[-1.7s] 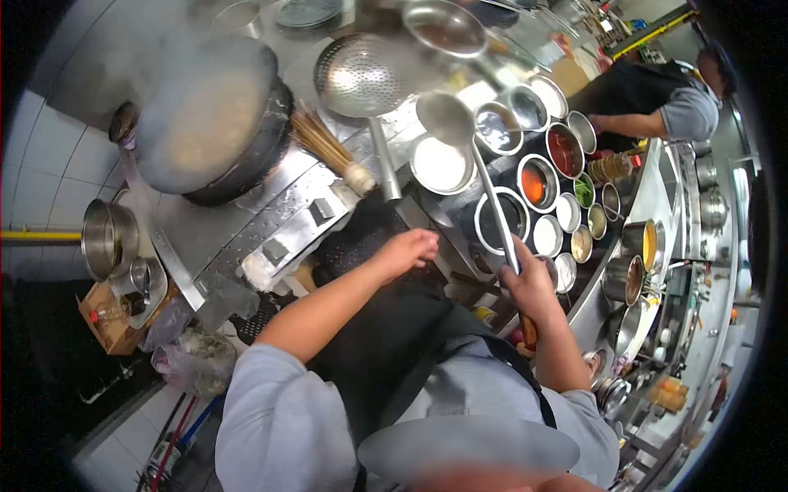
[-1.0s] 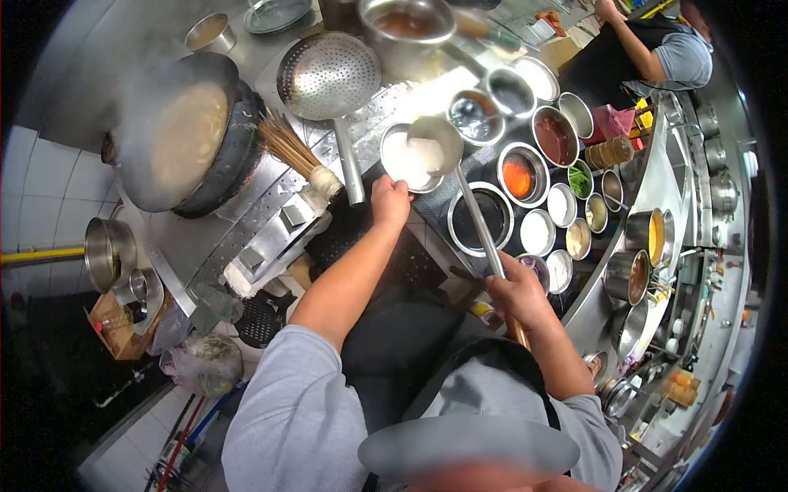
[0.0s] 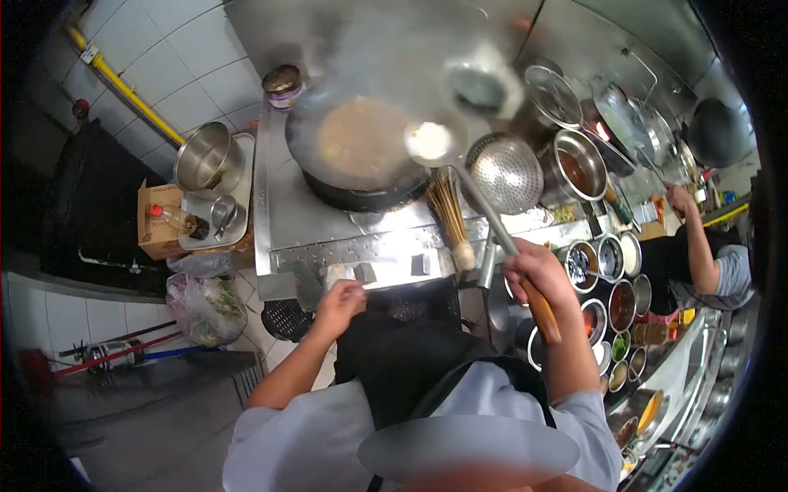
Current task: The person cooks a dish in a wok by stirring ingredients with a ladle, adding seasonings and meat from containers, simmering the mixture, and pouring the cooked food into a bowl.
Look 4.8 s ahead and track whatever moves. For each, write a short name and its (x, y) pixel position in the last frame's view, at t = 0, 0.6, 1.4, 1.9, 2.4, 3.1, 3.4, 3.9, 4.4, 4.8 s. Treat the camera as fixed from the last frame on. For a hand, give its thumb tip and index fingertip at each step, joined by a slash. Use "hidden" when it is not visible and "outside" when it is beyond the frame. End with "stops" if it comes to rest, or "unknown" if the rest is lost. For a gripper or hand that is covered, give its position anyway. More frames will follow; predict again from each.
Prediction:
long steel ladle with wooden handle: (480, 203) (416, 159) (398, 166) (418, 165) (417, 139) (481, 41) (465, 82) (454, 82) (446, 76) (487, 104)
left hand: (362, 294)/(361, 287) (284, 314)/(283, 310) (290, 287)/(278, 285) (310, 285)/(295, 280) (311, 286)/(296, 282) (307, 292)/(294, 286) (293, 288)/(284, 285) (284, 314)/(275, 312) (295, 337)/(286, 335) (286, 299)/(279, 293)
right hand: (511, 264)/(500, 256) (433, 196)/(437, 176) (425, 193)/(412, 189) (473, 222)/(460, 187) (448, 178)/(438, 149) (475, 67)/(479, 67) (472, 109)/(469, 107) (460, 105)/(459, 95) (461, 104)/(460, 93) (496, 143)/(502, 125)

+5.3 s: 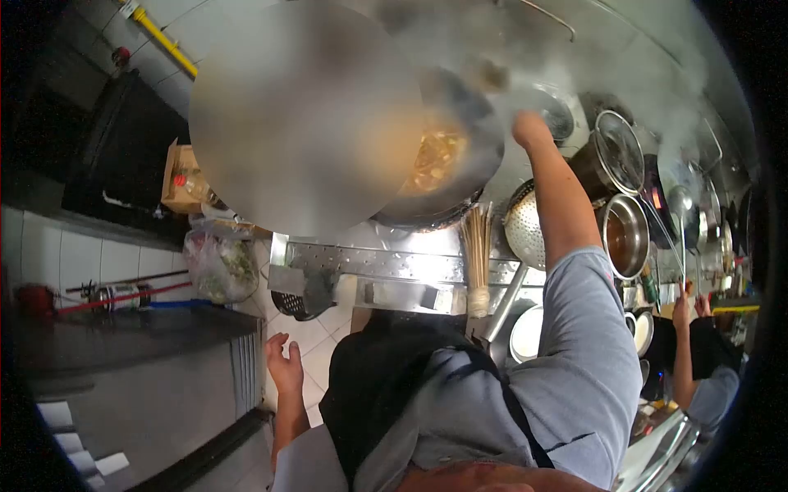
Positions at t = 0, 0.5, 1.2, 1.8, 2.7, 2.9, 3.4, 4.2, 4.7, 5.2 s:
long steel ladle with wooden handle: (508, 105) (524, 138) (317, 227) (349, 256) (345, 260) (345, 258) (332, 252) (476, 371) outside outside
left hand: (294, 345)/(288, 338) (298, 296)/(297, 284) (306, 319)/(304, 308) (332, 349)/(331, 339) (333, 345)/(330, 337) (332, 344)/(329, 337) (324, 339)/(323, 331) (392, 328)/(405, 321) (392, 390)/(392, 378) (383, 375)/(379, 367)
right hand: (517, 130)/(518, 122) (516, 183)/(518, 183) (465, 303)/(467, 301) (476, 289)/(476, 285) (479, 291)/(476, 286) (476, 285)/(474, 279) (428, 325)/(424, 333) (409, 436)/(427, 411) outside outside

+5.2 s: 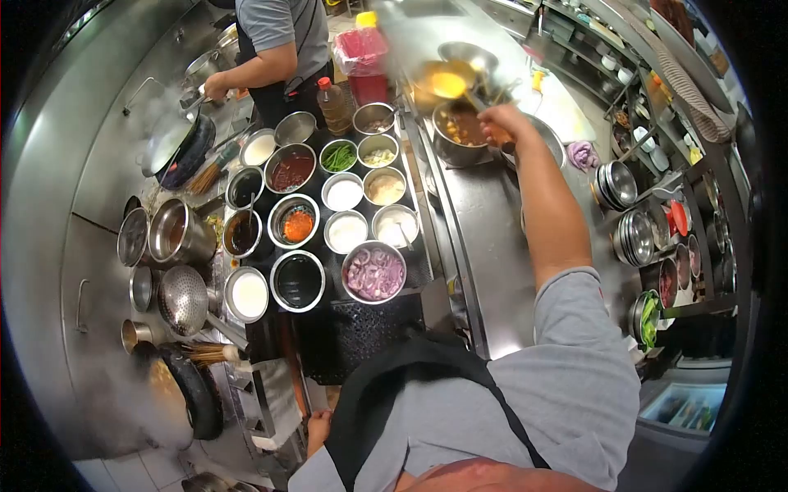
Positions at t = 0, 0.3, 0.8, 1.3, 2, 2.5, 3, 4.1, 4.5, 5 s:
long steel ladle with wooden handle: (474, 101) (478, 103) (479, 104) (463, 110) (499, 217) (379, 475) (196, 456) (156, 395) (158, 377) (156, 378)
left hand: (329, 412)/(328, 413) (328, 404)/(326, 406) (329, 408)/(328, 407) (333, 404)/(331, 407) (335, 417)/(333, 418) (334, 457)/(332, 454) (351, 491)/(354, 491) (332, 468)/(340, 467) (338, 468)/(343, 468) (262, 469)/(261, 467)
right hand: (480, 119)/(482, 121) (487, 111)/(489, 115) (492, 108)/(494, 113) (475, 116)/(468, 122) (541, 265)/(520, 248) outside/(447, 476) (229, 489)/(223, 472) (159, 406)/(163, 403) (162, 395)/(160, 389) (186, 391)/(169, 381)

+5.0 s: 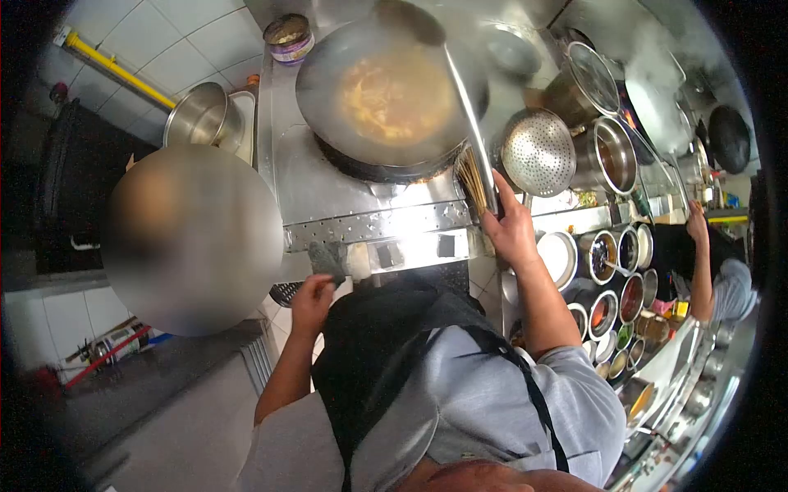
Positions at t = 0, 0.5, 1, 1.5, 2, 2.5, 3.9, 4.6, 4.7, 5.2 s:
long steel ladle with wooden handle: (468, 113) (435, 153) (322, 193) stops
steel bowl of sliced meat: (545, 471) (545, 471) (545, 471) (545, 471) (541, 469) (571, 331) (489, 230) (513, 214) (515, 214) (515, 220)
round mesh strainer with handle: (614, 155) (614, 155) (614, 155) (614, 155) (614, 155) (614, 155) (586, 153) (590, 154) (594, 155) (645, 133)
left hand: (332, 288)/(329, 280) (373, 294)/(378, 282) (328, 272)/(331, 265) (515, 378)/(518, 374) (563, 402)/(566, 394) (541, 326)/(538, 319) (442, 255)/(442, 244) (466, 238)/(467, 228) (468, 238)/(469, 229) (455, 240)/(458, 233)
right hand: (488, 212)/(496, 172) (432, 244)/(451, 211) (371, 264)/(364, 237) (564, 447)/(567, 446) (528, 480)/(527, 477) (571, 355)/(570, 346) (623, 203)/(623, 203) (629, 194)/(629, 195) (639, 194)/(641, 195) (661, 232)/(664, 232)

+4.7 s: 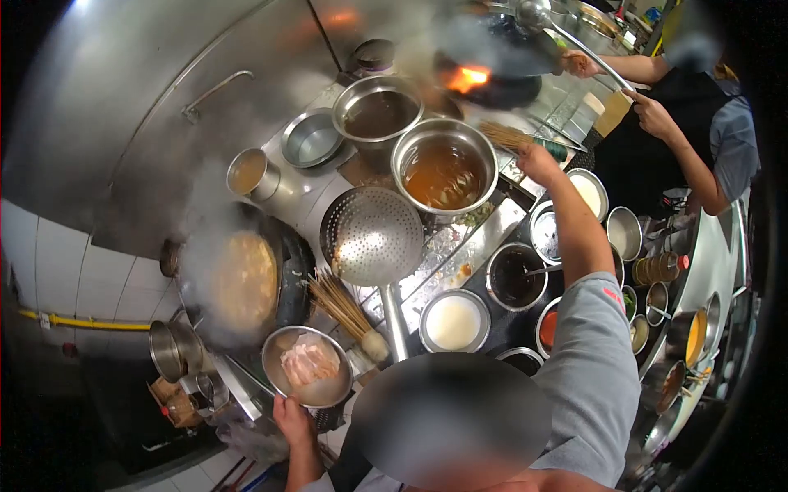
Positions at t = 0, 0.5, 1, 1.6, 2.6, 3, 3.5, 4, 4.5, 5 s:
long steel ladle with wooden handle: (244, 371) (244, 371) (244, 371) (244, 371) (244, 371) (250, 373) (222, 390) (273, 353) (568, 420) (400, 400)
steel bowl of sliced meat: (307, 367) (316, 360) (346, 317) (456, 309) hidden hidden hidden (623, 460) stops
round mesh strainer with handle: (445, 166) (462, 95) (444, 162) stops
left hand: (293, 395)/(295, 386) (296, 394)/(299, 386) (323, 355)/(326, 350) (423, 360)/(424, 358) (364, 458)/(369, 446) (298, 408)/(278, 401) (265, 418)/(262, 411) outside/(337, 481) (415, 468)/(423, 454) (487, 472)/(497, 454)
right hand: (520, 162)/(524, 160) (565, 196)/(570, 191) (498, 204)/(498, 191) (510, 374)/(505, 374) (417, 437)/(417, 429) (312, 432)/(311, 421) (270, 436)/(266, 412) (329, 428)/(336, 417) (515, 482)/(520, 471) (472, 478)/(477, 466)

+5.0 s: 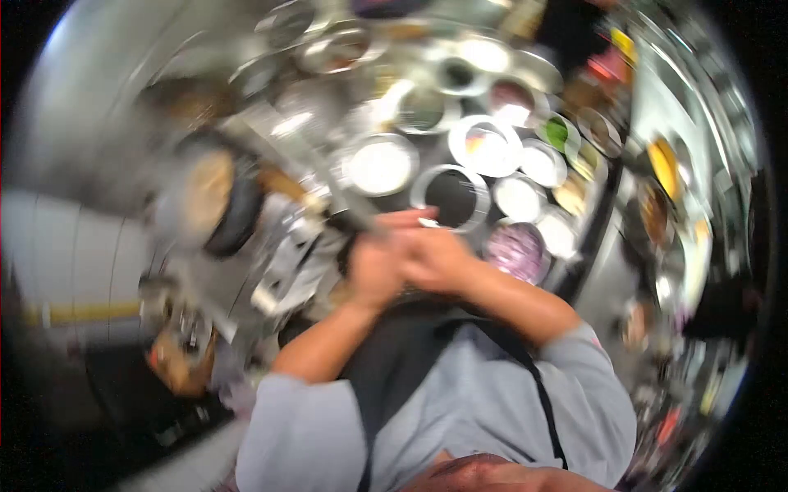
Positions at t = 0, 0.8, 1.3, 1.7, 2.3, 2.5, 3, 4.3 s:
long steel ladle with wooden handle: (302, 172) (214, 334) (207, 338) (201, 320) (173, 310) (162, 315) (171, 345) (159, 297)
handful of green pepper pieces: hidden (549, 130) (550, 131) (590, 118) (217, 61) (132, 144) (159, 157) hidden
left hand: (408, 238)/(419, 222) (257, 346)/(258, 350) (246, 345)/(249, 352) (240, 328)/(243, 335) (205, 324)/(203, 325) (198, 331)/(194, 333) (207, 350)/(204, 351) (188, 310)/(186, 311)
right hand: (401, 263)/(405, 252) (556, 141)/(553, 139) (559, 140)/(556, 136) (588, 116)/(589, 120) (210, 61)/(215, 59) (134, 150)/(140, 140) (147, 155)/(152, 142) (173, 159)/(175, 155)

